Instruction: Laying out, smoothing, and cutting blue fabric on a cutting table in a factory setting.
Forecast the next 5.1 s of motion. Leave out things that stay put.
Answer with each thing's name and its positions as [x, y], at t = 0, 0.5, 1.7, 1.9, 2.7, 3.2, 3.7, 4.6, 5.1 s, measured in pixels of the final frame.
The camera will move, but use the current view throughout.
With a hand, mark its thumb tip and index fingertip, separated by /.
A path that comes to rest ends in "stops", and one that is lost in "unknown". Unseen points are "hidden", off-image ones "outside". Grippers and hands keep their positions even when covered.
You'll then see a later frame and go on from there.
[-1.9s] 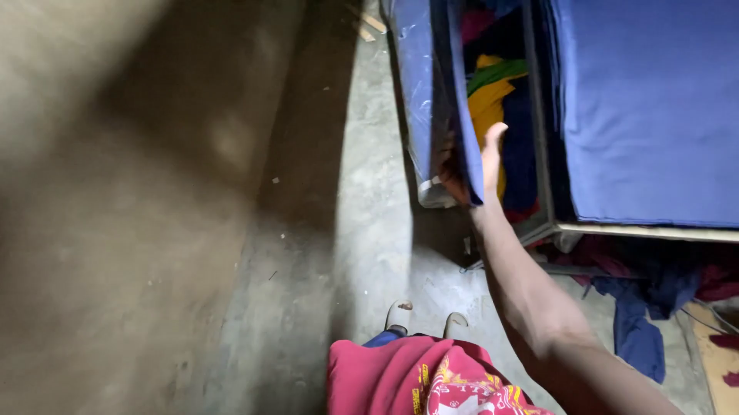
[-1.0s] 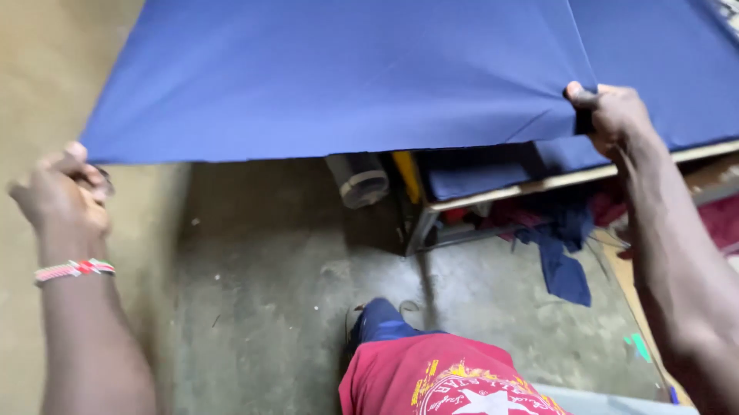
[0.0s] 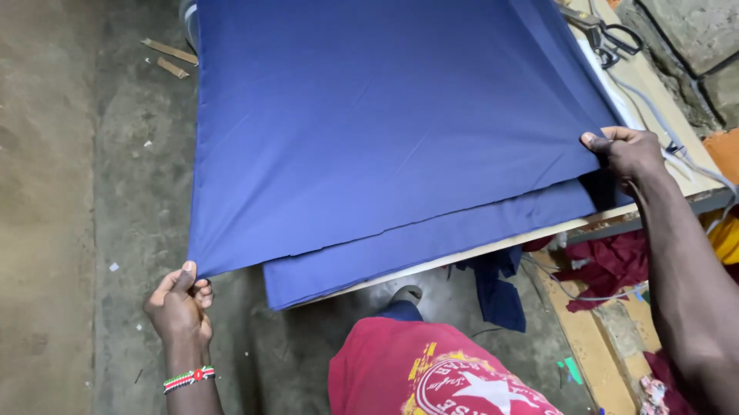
blue fabric sheet: [381, 115] [390, 113] [405, 139] [411, 144] [425, 152] [422, 147] [420, 149] [446, 157] [445, 156]
left hand: [193, 266]/[194, 277] [236, 254]/[234, 258] [265, 283]/[267, 293] [271, 286]/[273, 298] [280, 293]/[282, 302] [278, 291]/[282, 302] [279, 295]/[283, 302] [288, 300]/[283, 291] [551, 168]/[506, 137]
right hand: [580, 138]/[594, 143] [616, 127]/[623, 129] [651, 162]/[668, 166] [652, 163]/[673, 169] [656, 169]/[677, 172] [655, 171]/[673, 174] [657, 173]/[679, 176] [649, 176]/[665, 179] [649, 178]/[661, 182]

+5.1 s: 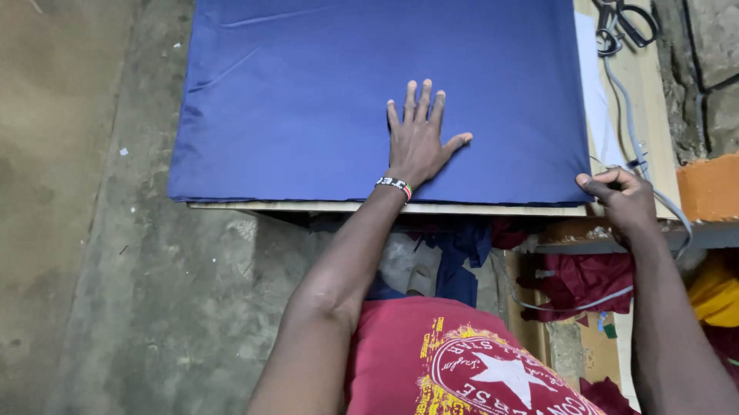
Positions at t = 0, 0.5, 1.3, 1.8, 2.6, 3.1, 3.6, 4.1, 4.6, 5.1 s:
blue fabric sheet: [381, 98] [381, 64] stops
left hand: [467, 132]/[436, 89] [478, 143]/[449, 98] [481, 138]/[449, 97] [411, 116]/[387, 80] [227, 98]/[202, 73] [231, 98]/[203, 72] [372, 108]/[349, 56] [519, 129]/[496, 82] [523, 122]/[503, 78] [525, 121]/[506, 77]
right hand: [580, 176]/[591, 184] [592, 193]/[607, 201] [507, 129]/[553, 106] [512, 133]/[562, 111] [505, 130]/[556, 111] [507, 132]/[558, 111] [514, 131]/[563, 111] [517, 133]/[565, 113] [513, 129]/[555, 99] [526, 100]/[566, 72]

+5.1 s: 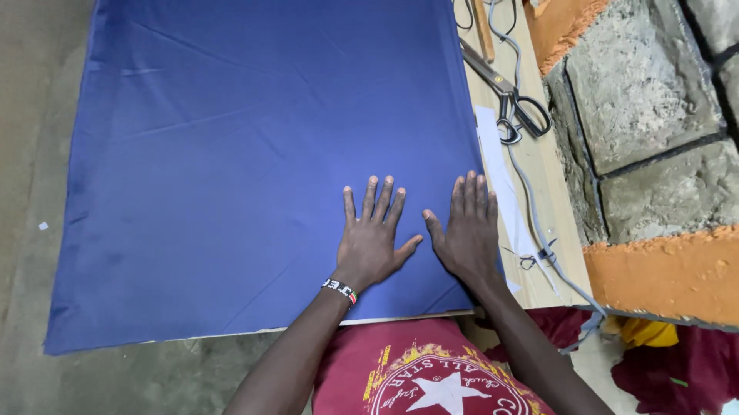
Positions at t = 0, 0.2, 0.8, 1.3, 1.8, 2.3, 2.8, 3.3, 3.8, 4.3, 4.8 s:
blue fabric sheet: [275, 161] [275, 161] [275, 161] [275, 161] [275, 161] [275, 161] [275, 161] [275, 161] [275, 161] [347, 179] [324, 178]
left hand: [423, 239]/[403, 193] [424, 238]/[404, 192] [418, 236]/[408, 195] [485, 176]/[466, 144] [492, 163]/[468, 122] [483, 172]/[467, 160] [496, 166]/[470, 128] [501, 203]/[478, 157] [516, 247]/[486, 206] [367, 294]/[360, 296] [286, 313]/[300, 320]
right hand: [425, 213]/[460, 182] [429, 229]/[464, 197] [437, 246]/[469, 211] [440, 249]/[471, 211] [450, 217]/[458, 196] [402, 109]/[408, 74] [479, 129]/[474, 115] [545, 183]/[537, 176] [468, 198]/[458, 193] [432, 244]/[422, 240] [429, 244]/[419, 241]

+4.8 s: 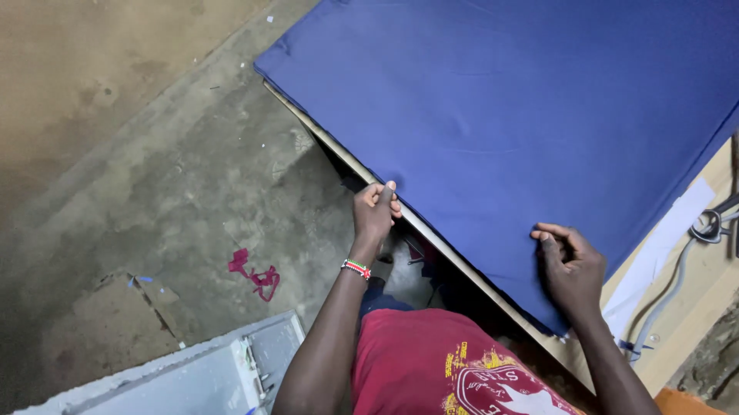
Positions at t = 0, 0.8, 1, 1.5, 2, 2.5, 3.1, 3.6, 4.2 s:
blue fabric sheet: [508, 121] [491, 106] stops
left hand: [390, 183]/[393, 198] [525, 187]/[519, 134] [522, 189]/[517, 137] [523, 192]/[516, 141] [524, 193]/[520, 143] [404, 79]/[397, 45] [308, 35]/[308, 13] [302, 35]/[307, 17] [287, 17]/[300, 6]
right hand: [547, 237]/[540, 227] [544, 242]/[542, 234] [544, 244]/[541, 234] [545, 246]/[541, 236] [523, 217]/[532, 218] [477, 186]/[503, 163] [473, 182]/[506, 160] [478, 135]/[499, 140] outside

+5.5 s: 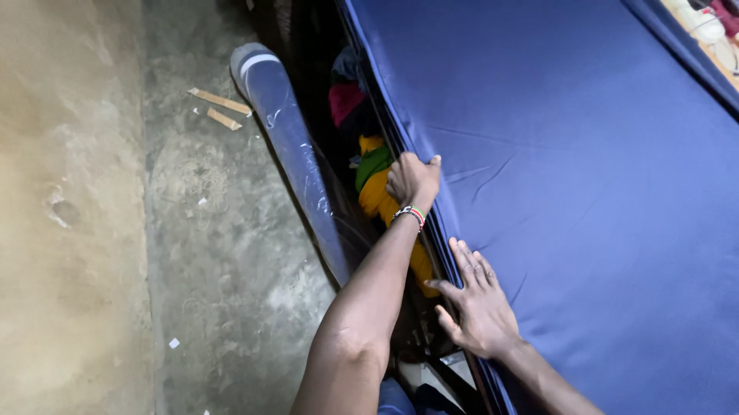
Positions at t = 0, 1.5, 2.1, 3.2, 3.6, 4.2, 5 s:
blue fabric sheet: [583, 184] [559, 172] [559, 180] [566, 184] [567, 184] [565, 187] [556, 178]
left hand: [436, 159]/[421, 162] [420, 162]/[411, 166] [390, 175]/[390, 181] [426, 178]/[411, 185] [427, 174]/[416, 165] [421, 168]/[416, 176] [415, 141]/[404, 145]
right hand: [438, 311]/[428, 282] [411, 200]/[421, 165] [433, 174]/[442, 173] [444, 174]/[445, 175] [454, 173]/[453, 176] [447, 174]/[447, 175] [423, 197]/[424, 179]

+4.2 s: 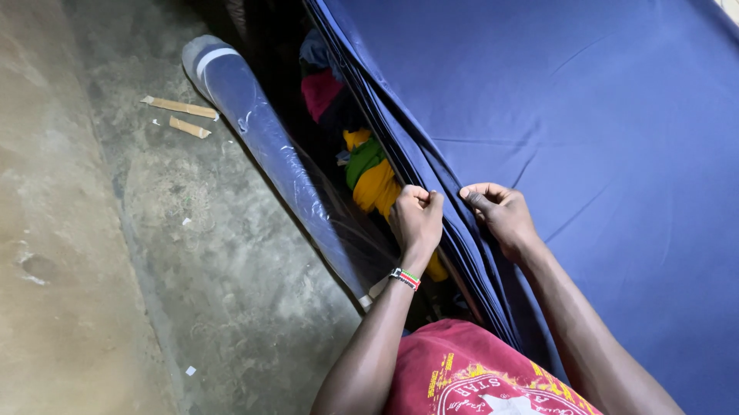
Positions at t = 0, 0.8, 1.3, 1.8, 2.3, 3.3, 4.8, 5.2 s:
blue fabric sheet: [577, 173] [567, 164] [564, 181] [563, 205] [563, 205] [563, 205] [571, 228] [578, 232]
left hand: [435, 195]/[430, 202] [423, 164]/[411, 169] [424, 167]/[415, 171] [511, 215]/[512, 198] outside/[699, 379] outside outside outside
right hand: [464, 196]/[463, 196] [441, 228]/[440, 207] [442, 293]/[463, 235] [461, 319]/[481, 266] outside outside outside outside

